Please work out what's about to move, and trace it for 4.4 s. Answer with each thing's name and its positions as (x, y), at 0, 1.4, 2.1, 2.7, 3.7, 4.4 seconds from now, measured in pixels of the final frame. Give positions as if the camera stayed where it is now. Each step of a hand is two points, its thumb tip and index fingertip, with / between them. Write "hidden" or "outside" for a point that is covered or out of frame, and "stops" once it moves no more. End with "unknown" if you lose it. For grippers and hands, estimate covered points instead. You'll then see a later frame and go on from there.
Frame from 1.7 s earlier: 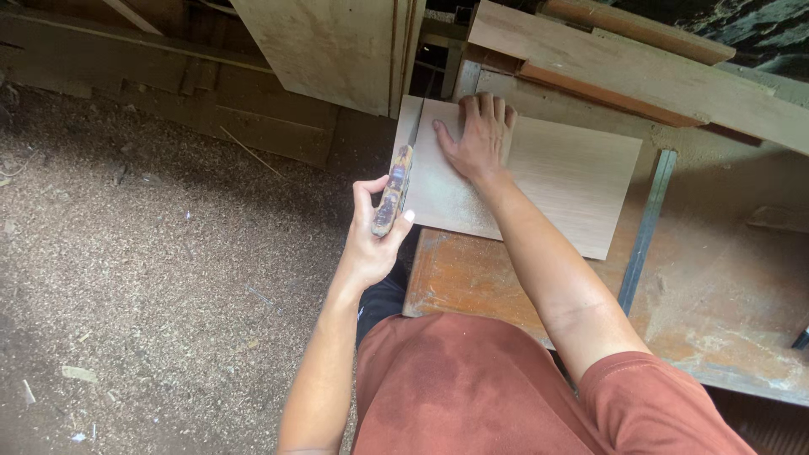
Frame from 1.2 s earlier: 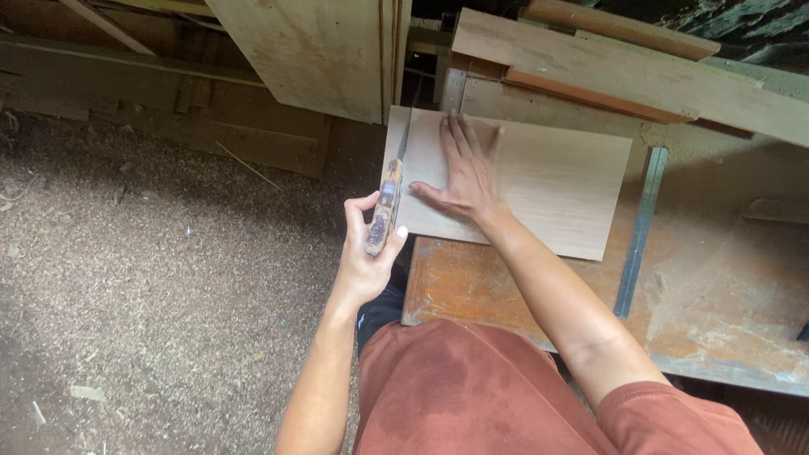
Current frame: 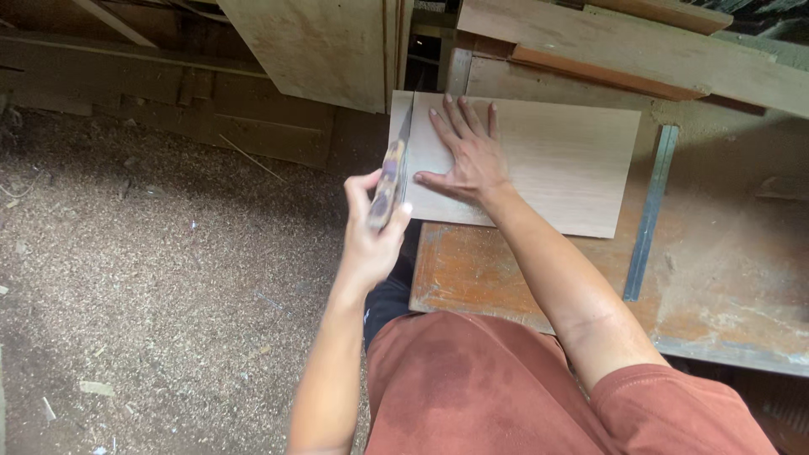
hand saw with worn wooden handle: (394, 164) (406, 139) (396, 192) (398, 173) (405, 142) (400, 132)
left hand: (409, 204)/(383, 178) (416, 187)/(393, 161) (407, 248)/(381, 212) (416, 219)/(391, 186) (420, 173)/(395, 148) (413, 171)/(391, 148)

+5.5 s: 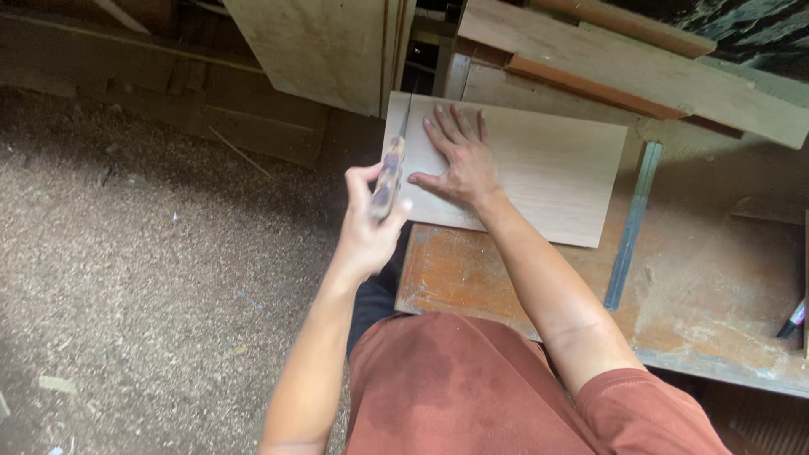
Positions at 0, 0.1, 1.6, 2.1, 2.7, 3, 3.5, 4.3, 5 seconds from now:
hand saw with worn wooden handle: (393, 159) (395, 133) (393, 169) (403, 133) (385, 186) (404, 130) (406, 135) (408, 139) (407, 141)
left hand: (407, 198)/(381, 168) (408, 170)/(386, 148) (401, 222)/(380, 186) (415, 161)/(392, 132) (397, 233)/(374, 198) (413, 161)/(391, 131) (414, 176)/(396, 155) (424, 169)/(412, 184) (426, 178)/(407, 194)
right hand: (409, 181)/(426, 117) (409, 177)/(426, 115) (410, 184)/(428, 116) (411, 184)/(427, 118) (409, 187)/(429, 118) (412, 182)/(432, 118) (416, 176)/(431, 120) (482, 178)/(502, 142) (469, 167)/(516, 124)

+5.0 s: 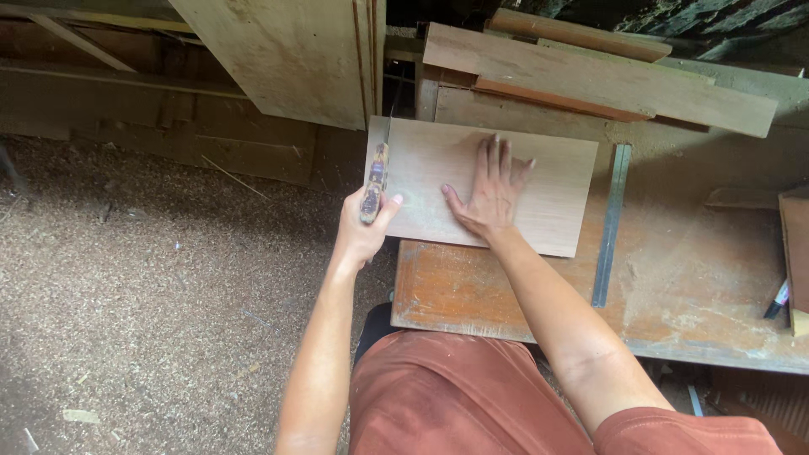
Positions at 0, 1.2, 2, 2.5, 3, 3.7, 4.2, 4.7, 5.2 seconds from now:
hand saw with worn wooden handle: (378, 168) (383, 165) (383, 167) (374, 185) (368, 176) (368, 168) (371, 173) (384, 144) (381, 149)
left hand: (399, 200)/(382, 217) (404, 199)/(387, 214) (400, 198)/(401, 200) (388, 210)/(379, 221) (383, 208)/(371, 224) (385, 204)/(376, 212) (391, 208)/(379, 222) (409, 154)/(401, 170) (401, 154)/(394, 169)
right hand: (442, 183)/(483, 138) (448, 176)/(477, 138) (447, 178)/(472, 138) (446, 177)/(469, 137) (441, 179)/(469, 136) stops

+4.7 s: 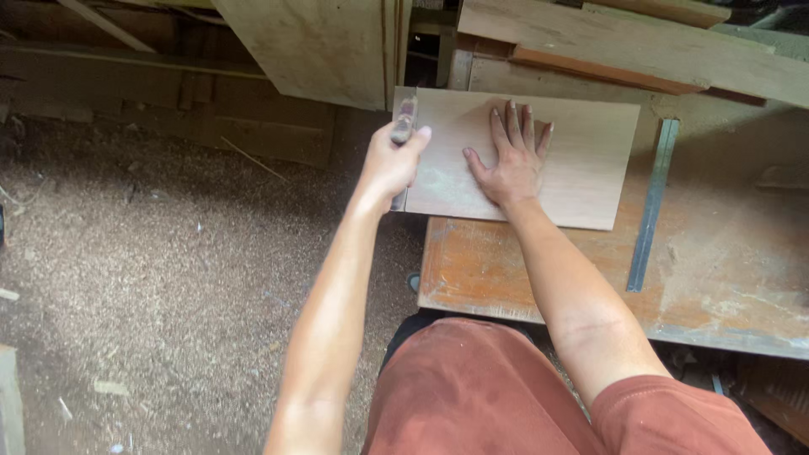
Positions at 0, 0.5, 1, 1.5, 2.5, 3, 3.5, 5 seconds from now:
hand saw with worn wooden handle: (406, 119) (402, 125) (386, 154) (391, 144) (388, 147) (405, 141) (392, 139) (400, 143)
pale rectangular plywood board: (511, 158) (512, 156) (509, 156) (507, 156) (513, 156) (503, 141) (503, 141) (526, 157)
left hand: (432, 129)/(423, 147) (424, 129)/(415, 146) (399, 188)/(387, 201) (411, 171)/(399, 184) (408, 171)/(394, 187) (423, 186)/(422, 182) (412, 188)/(413, 170) (415, 89)/(418, 99)
right hand: (468, 151)/(496, 107) (465, 152)/(492, 107) (464, 149)/(491, 106) (467, 144)/(497, 100) (467, 150)/(493, 107) (459, 146)/(479, 117) (416, 179)/(409, 161) (378, 170)/(392, 182)

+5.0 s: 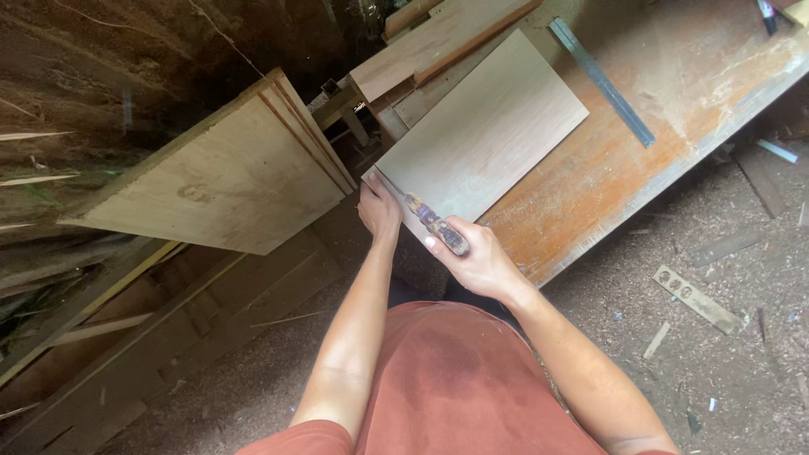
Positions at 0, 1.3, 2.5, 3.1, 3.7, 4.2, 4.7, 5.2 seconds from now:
hand saw with worn wooden handle: (421, 210) (402, 197) (403, 197) (443, 250) (430, 239) (452, 268) (415, 219) (468, 259)
left hand: (373, 173)/(377, 178) (364, 164)/(371, 171) (365, 165)/(371, 170) (363, 166)/(368, 172) (361, 164)/(370, 170) (356, 160)/(368, 171) (370, 167)/(381, 177) (361, 162)/(371, 176)
right hand: (427, 240)/(439, 239) (406, 224)/(417, 226) (407, 221)/(415, 220) (452, 285)/(466, 292) (432, 267)/(449, 274) (466, 317)/(484, 325) (416, 250)/(427, 251) (483, 303)/(496, 309)

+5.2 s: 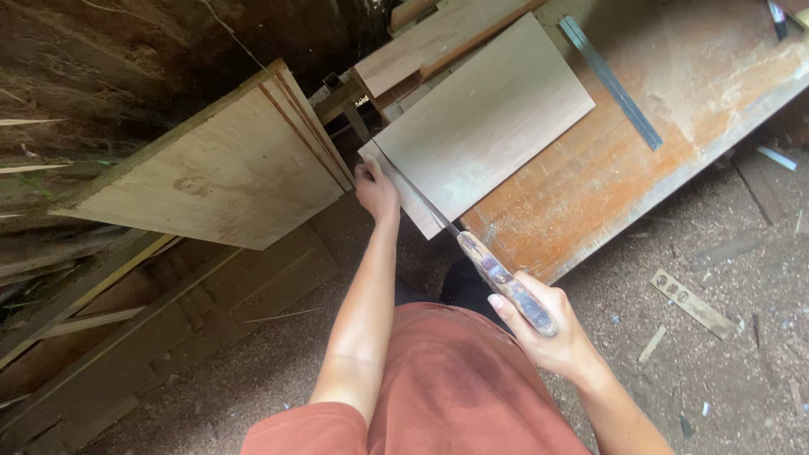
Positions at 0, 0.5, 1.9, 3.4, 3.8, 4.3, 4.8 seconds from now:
hand saw with worn wooden handle: (478, 254) (462, 252) (462, 262) (429, 226) (425, 201) (467, 268) (429, 225)
right hand: (493, 298)/(505, 304) (474, 304)/(492, 306) (474, 301)/(489, 308) (435, 252)/(443, 252) (431, 230)/(438, 235) (482, 317)/(487, 312) (433, 257)/(447, 262)

